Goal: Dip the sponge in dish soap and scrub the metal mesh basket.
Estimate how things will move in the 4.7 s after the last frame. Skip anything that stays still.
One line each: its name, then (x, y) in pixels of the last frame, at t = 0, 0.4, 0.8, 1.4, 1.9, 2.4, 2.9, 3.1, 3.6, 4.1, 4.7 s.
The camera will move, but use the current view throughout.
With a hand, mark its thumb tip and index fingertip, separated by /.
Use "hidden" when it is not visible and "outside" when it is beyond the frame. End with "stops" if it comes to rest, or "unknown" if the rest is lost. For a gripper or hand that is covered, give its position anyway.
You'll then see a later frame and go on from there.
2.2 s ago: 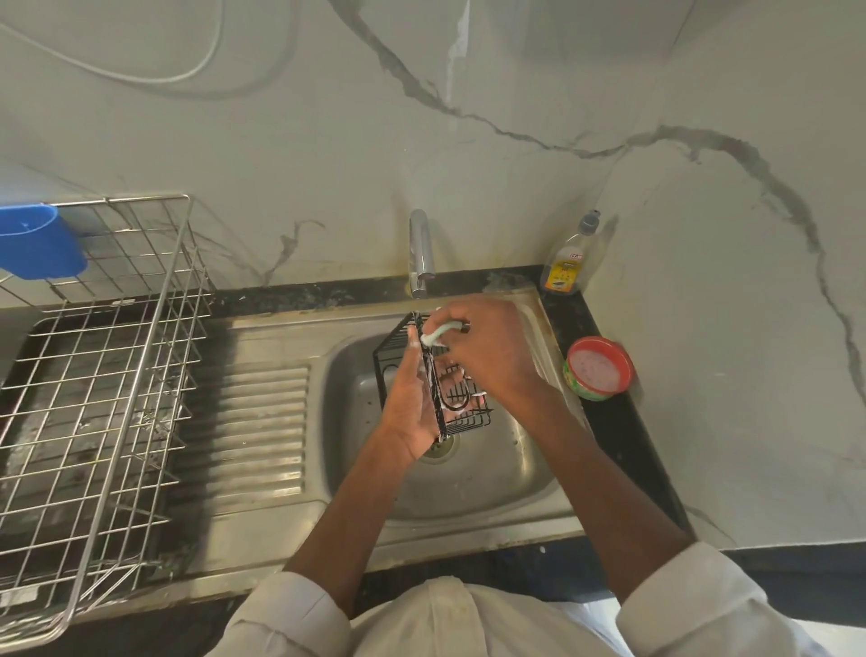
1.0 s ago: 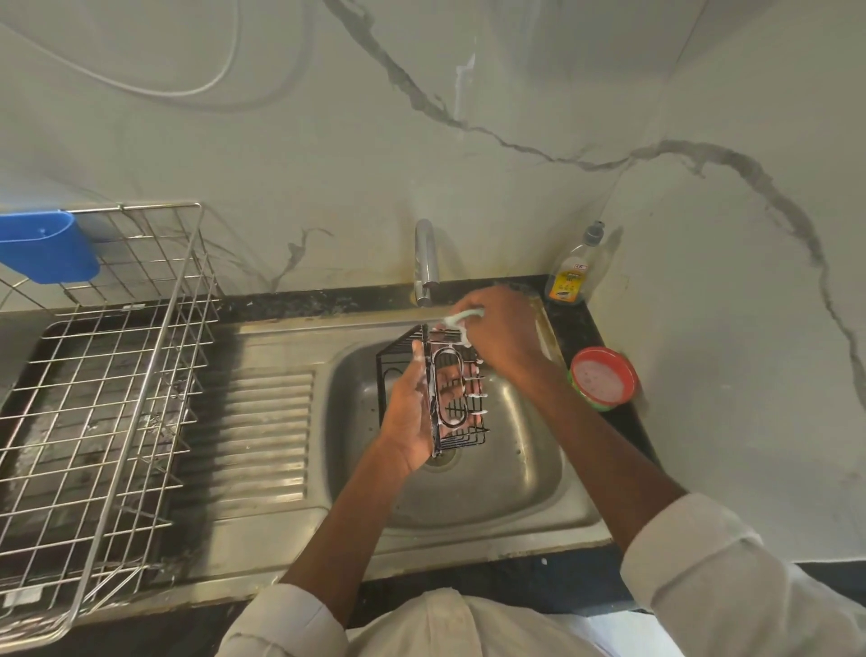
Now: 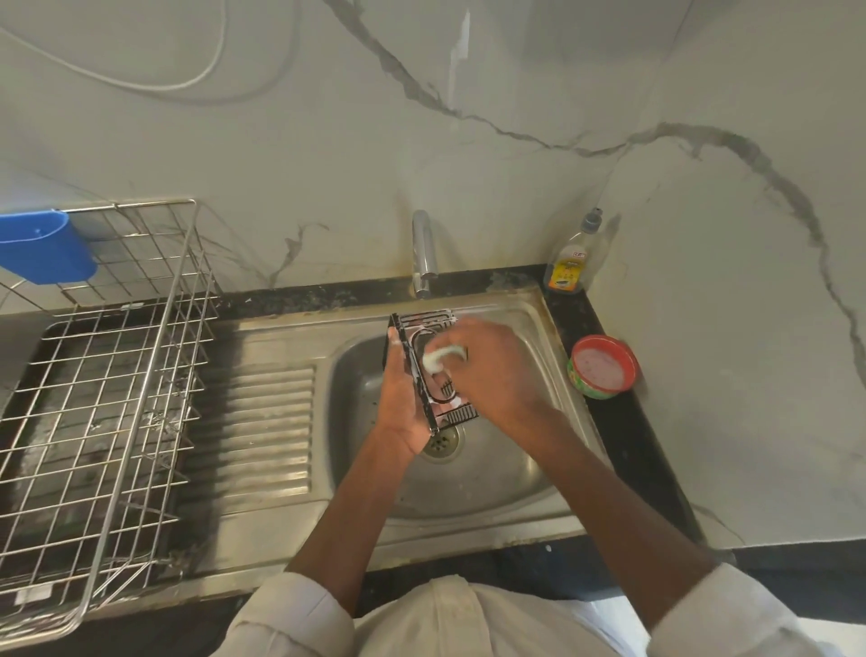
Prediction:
black wire mesh basket: (432, 374) (416, 364) (404, 366) (415, 367) (417, 382) (426, 382) (424, 380) (427, 385) (414, 378) (430, 381) (434, 382)
pale green sponge: (444, 358) (415, 357) (433, 382) (441, 396) (473, 369) (492, 349) (447, 394) (426, 374) (405, 331) (437, 305) (464, 322)
left hand: (398, 331)/(451, 341) (408, 337)/(445, 344) (353, 332)/(397, 327) (372, 338)/(428, 333) (358, 348)/(404, 340) (366, 343)/(413, 335) (385, 332)/(443, 338) (393, 332)/(443, 340) (391, 339)/(428, 339) (412, 339)/(454, 350) (402, 333)/(446, 340)
right hand: (449, 358)/(432, 347) (412, 358)/(401, 345) (434, 379)/(426, 367) (451, 395)/(432, 378) (460, 381)/(457, 372) (500, 351)/(492, 334) (448, 396)/(432, 382) (425, 363)/(415, 353) (410, 333)/(400, 321) (431, 311)/(422, 296) (464, 323)/(463, 302)

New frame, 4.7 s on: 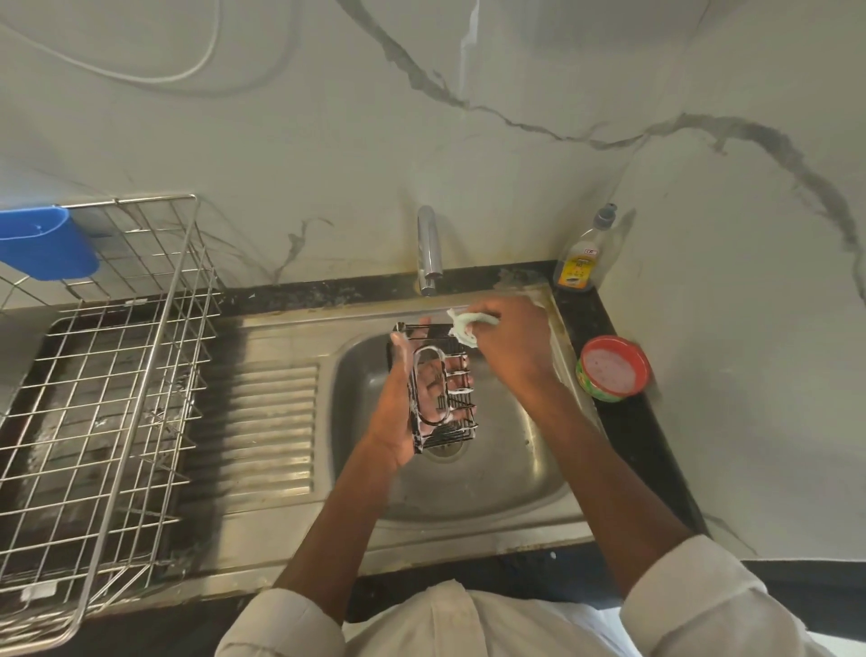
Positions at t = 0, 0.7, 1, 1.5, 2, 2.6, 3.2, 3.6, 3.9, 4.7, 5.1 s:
black wire mesh basket: (437, 386) (443, 389) (447, 388) (438, 390) (406, 375) (414, 380) (416, 371) (431, 373) (446, 378) (440, 381) (429, 381)
pale green sponge: (470, 324) (448, 321) (448, 329) (455, 322) (438, 396) (461, 362) (442, 351) (440, 383) (431, 376) (443, 341) (419, 359)
left hand: (405, 336)/(451, 342) (405, 338)/(474, 354) (391, 334)/(469, 354) (377, 342)/(447, 347) (333, 350)/(391, 343) (391, 337)/(420, 342) (372, 343)/(445, 342) (377, 347)/(439, 341) (382, 347)/(445, 345) (390, 350)/(438, 353) (378, 351)/(432, 350)
right hand: (469, 325)/(468, 302) (450, 319)/(440, 306) (457, 337)/(429, 328) (455, 317)/(448, 303) (444, 392)/(435, 377) (460, 362)/(460, 354) (452, 361)/(441, 350) (442, 378)/(427, 363) (446, 388)/(427, 373) (436, 342)/(433, 329) (432, 372)/(420, 348)

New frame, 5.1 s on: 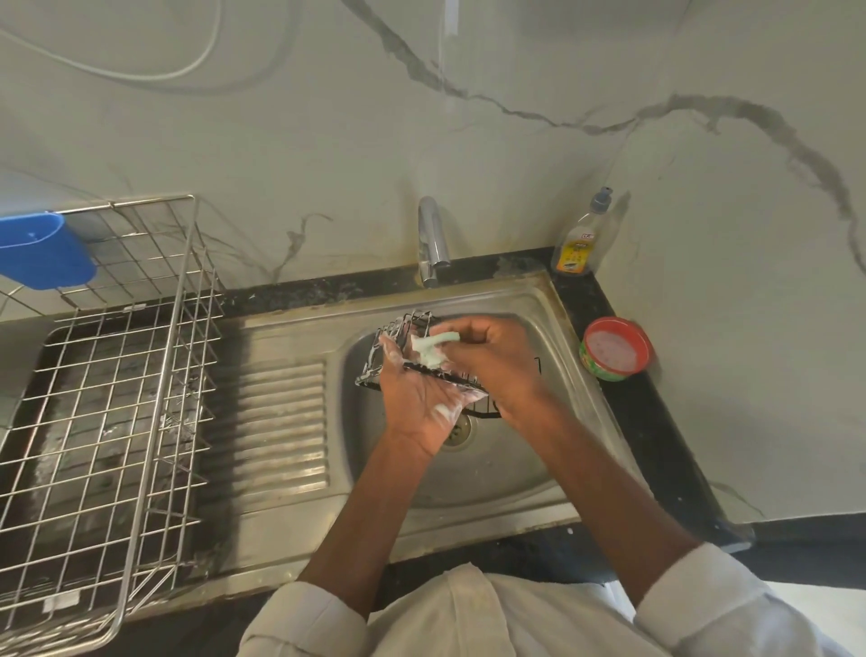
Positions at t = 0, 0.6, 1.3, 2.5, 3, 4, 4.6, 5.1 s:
black wire mesh basket: (444, 368) (451, 375) (454, 384) (449, 360) (454, 369) (440, 381) (440, 384) (425, 385)
pale green sponge: (434, 347) (485, 332) (420, 381) (492, 369) (500, 345) (449, 363) (437, 385) (450, 402)
left hand: (391, 342)/(446, 338) (406, 340)/(451, 331) (390, 355)/(431, 352) (401, 337)/(432, 323) (370, 325)/(429, 318) (408, 346)/(453, 352) (411, 348)/(448, 348) (393, 355)/(432, 350)
right hand: (447, 359)/(435, 336) (494, 333)/(490, 318) (428, 384)/(403, 377) (506, 362)/(501, 352) (505, 339)/(502, 337) (455, 365)/(443, 349) (445, 395)/(424, 382) (469, 388)/(446, 373)

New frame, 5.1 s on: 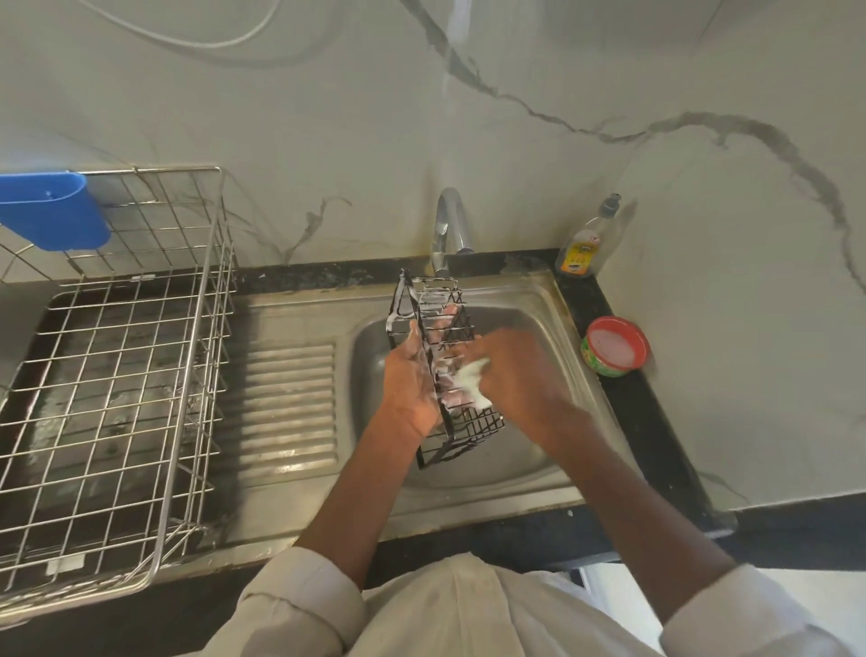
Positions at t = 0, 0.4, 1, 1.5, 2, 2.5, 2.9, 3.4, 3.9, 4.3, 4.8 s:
black wire mesh basket: (442, 366) (450, 360) (468, 346) (465, 342) (456, 357) (446, 351) (448, 356) (462, 350) (460, 345) (447, 354) (453, 358)
pale green sponge: (471, 381) (469, 351) (499, 335) (490, 399) (471, 347) (486, 378) (498, 396) (469, 305) (496, 331) (515, 361) (484, 374)
left hand: (414, 335)/(451, 333) (432, 328)/(473, 340) (438, 314)/(485, 334) (441, 316)/(489, 320) (437, 324)/(473, 344) (430, 316)/(451, 326) (426, 314)/(456, 320) (453, 321)/(482, 324) (437, 310)/(471, 323) (411, 311)/(455, 326) (421, 316)/(459, 330)
right hand: (490, 368)/(468, 352) (492, 343)/(475, 327) (509, 319)/(495, 308) (504, 398)/(477, 391) (492, 357)/(472, 343) (495, 378)/(478, 363) (504, 396)/(486, 388) (479, 312)/(466, 297) (510, 335)/(492, 320) (511, 368)/(501, 350) (507, 365)/(489, 350)

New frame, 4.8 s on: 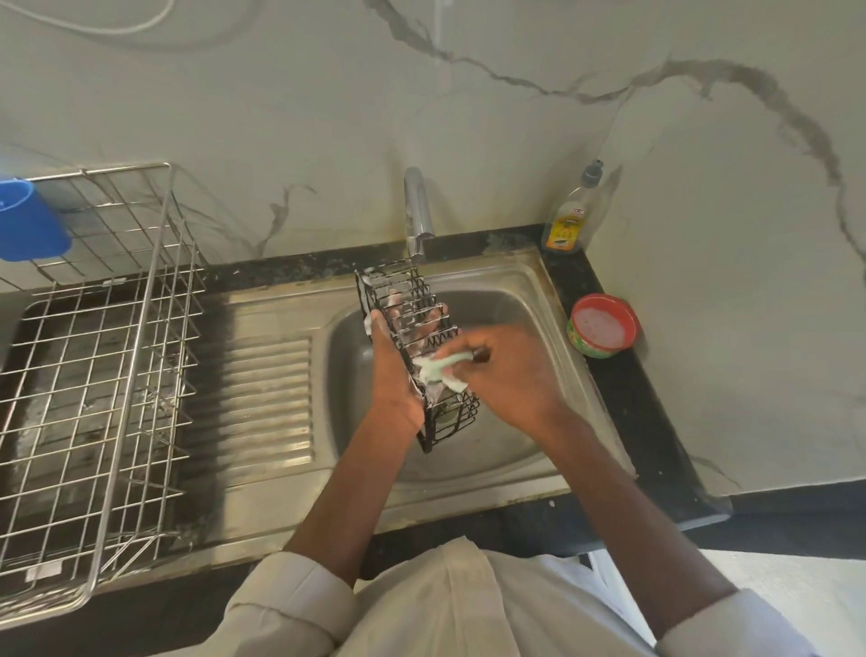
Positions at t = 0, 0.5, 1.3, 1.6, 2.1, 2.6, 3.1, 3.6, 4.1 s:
black wire mesh basket: (419, 350) (444, 342) (435, 345) (406, 351) (428, 370) (422, 361) (430, 361) (423, 361) (436, 366)
pale green sponge: (444, 367) (449, 295) (435, 291) (450, 384) (473, 333) (467, 321) (443, 344) (443, 347) (458, 334)
left hand: (380, 307)/(428, 319) (422, 312)/(467, 332) (399, 314)/(445, 332) (366, 312)/(412, 323) (364, 295)/(435, 321) (351, 317)/(436, 314) (382, 312)/(460, 320) (381, 312)/(434, 324) (397, 310)/(449, 323)
right hand: (468, 356)/(449, 342) (464, 285)/(451, 271) (448, 296)/(434, 281) (456, 381)/(442, 366) (464, 342)/(461, 332) (458, 329)/(457, 322) (448, 345)/(436, 335) (458, 357)/(438, 348) (474, 335)/(455, 320)

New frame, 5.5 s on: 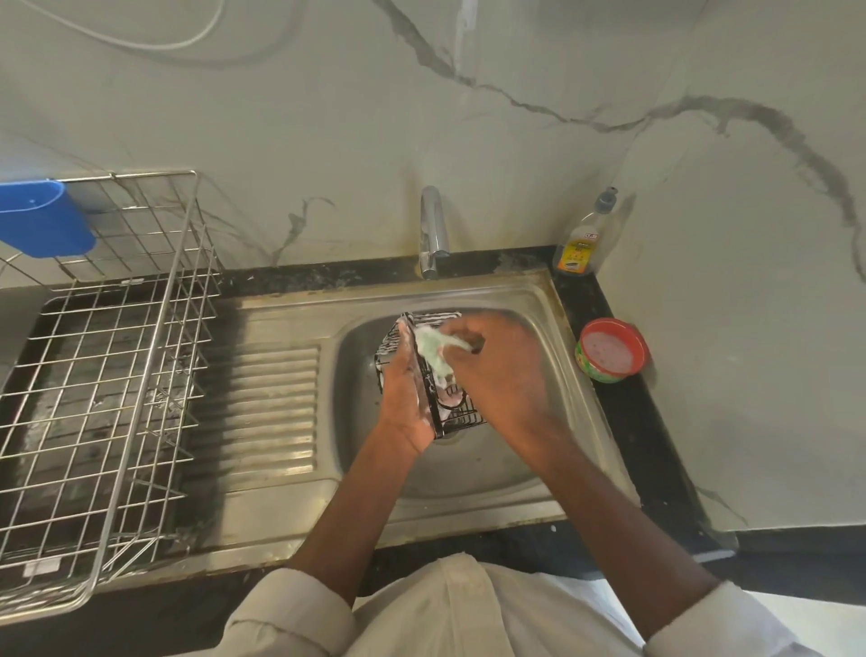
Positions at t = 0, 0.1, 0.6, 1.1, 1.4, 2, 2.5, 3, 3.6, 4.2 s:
black wire mesh basket: (430, 375) (431, 378) (417, 364) (425, 371) (416, 368) (416, 364) (434, 368) (434, 370) (422, 367) (424, 378)
pale green sponge: (438, 347) (435, 332) (461, 383) (472, 377) (448, 401) (465, 401) (466, 329) (475, 350) (427, 371) (469, 372)
left hand: (408, 328)/(458, 340) (416, 333)/(460, 343) (389, 319)/(438, 328) (380, 328)/(429, 332) (380, 330)/(428, 334) (374, 321)/(426, 328) (380, 328)/(443, 332) (382, 328)/(449, 336) (403, 324)/(430, 335) (348, 336)/(417, 327)
right hand: (453, 347)/(441, 325) (448, 344)/(433, 324) (470, 386)/(449, 376) (481, 384)/(469, 368) (445, 404)/(434, 393) (472, 415)/(459, 399) (479, 344)/(467, 328) (488, 358)/(471, 339) (436, 367)/(425, 348) (476, 374)/(470, 360)

